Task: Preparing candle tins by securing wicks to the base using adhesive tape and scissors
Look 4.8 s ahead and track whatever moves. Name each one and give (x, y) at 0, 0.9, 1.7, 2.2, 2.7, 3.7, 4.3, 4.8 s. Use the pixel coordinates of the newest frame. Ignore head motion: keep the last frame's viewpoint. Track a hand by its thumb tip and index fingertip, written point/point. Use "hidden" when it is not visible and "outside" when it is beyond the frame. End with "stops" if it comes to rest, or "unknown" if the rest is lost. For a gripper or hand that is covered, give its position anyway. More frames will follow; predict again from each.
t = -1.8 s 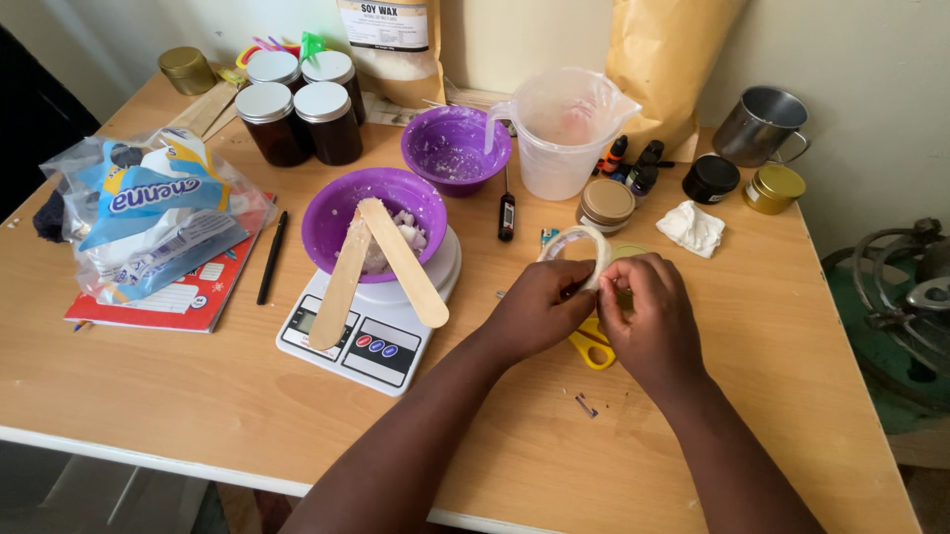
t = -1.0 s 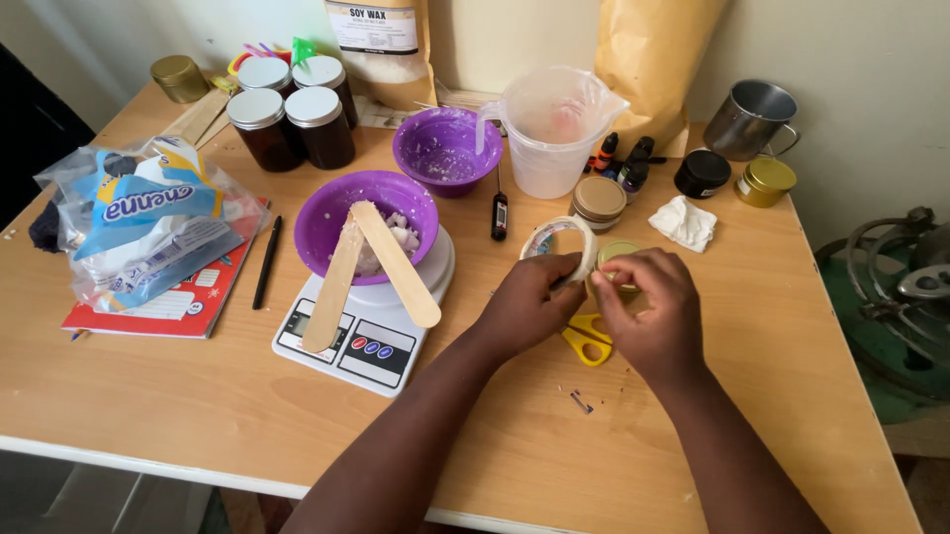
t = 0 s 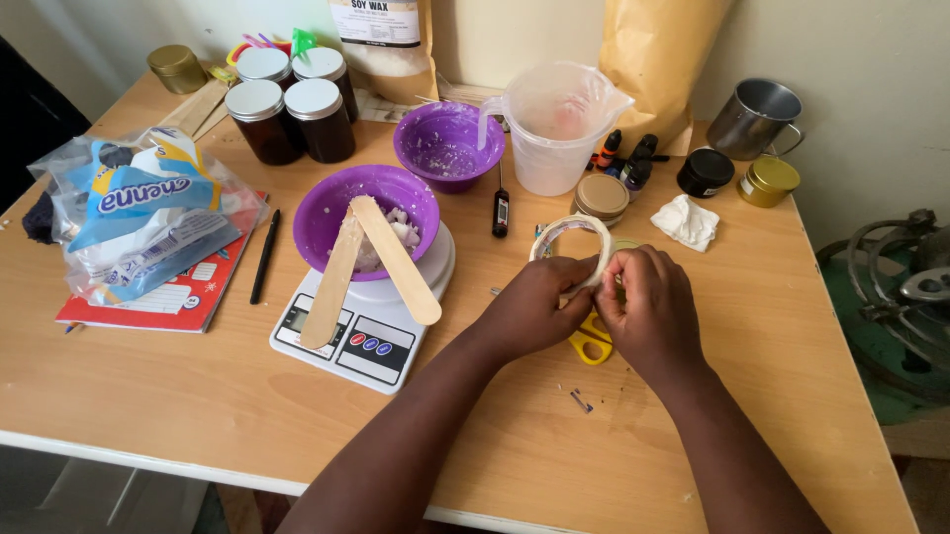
roll of white adhesive tape: (572, 252) (600, 276) (565, 251) (563, 279) (546, 278) (509, 276) (492, 270) (506, 299)
yellow-handled scissors: (586, 340) (586, 340) (586, 340) (586, 340) (586, 340) (570, 325) (613, 321) (614, 272)
left hand: (591, 289)/(605, 268) (591, 324)/(601, 324) (569, 294)/(561, 287) (604, 312)/(589, 222) (584, 258)/(586, 256) (514, 202)/(541, 191) (496, 192)/(524, 200) (518, 200)/(533, 187)
right hand: (607, 281)/(614, 277) (698, 250)/(703, 250) (736, 240)/(737, 245) (658, 267)/(660, 269) (661, 265)/(662, 258) (595, 353)/(597, 323) (637, 348)/(621, 314) (604, 302)/(622, 251)

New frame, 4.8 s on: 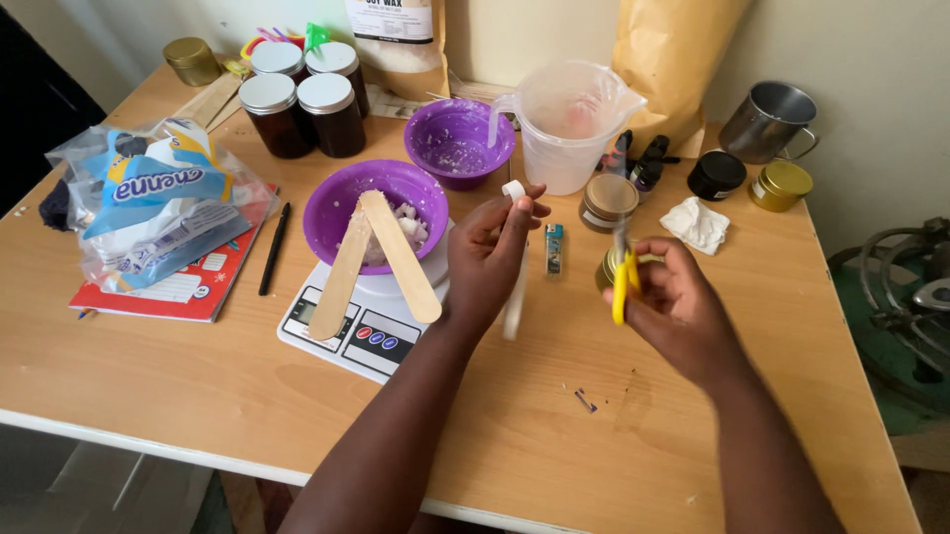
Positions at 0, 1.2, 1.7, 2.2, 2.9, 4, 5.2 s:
roll of white adhesive tape: (512, 297) (535, 314) (523, 308) (518, 301) (529, 317) stops
yellow-handled scissors: (622, 273) (577, 308) (587, 320) (626, 323) (617, 321) (613, 323) (624, 315)
left hand: (527, 198)/(543, 185) (535, 208)/(557, 210) (543, 212)/(567, 217) (531, 213)/(554, 241) (545, 211)/(589, 245) (556, 226)/(599, 260) (551, 221)/(597, 247)
right hand: (611, 303)/(631, 252) (540, 347)/(567, 295) (577, 376)/(584, 296) (668, 371)/(627, 301) (653, 365)/(617, 293) (649, 360)/(611, 297) (665, 338)/(617, 297)

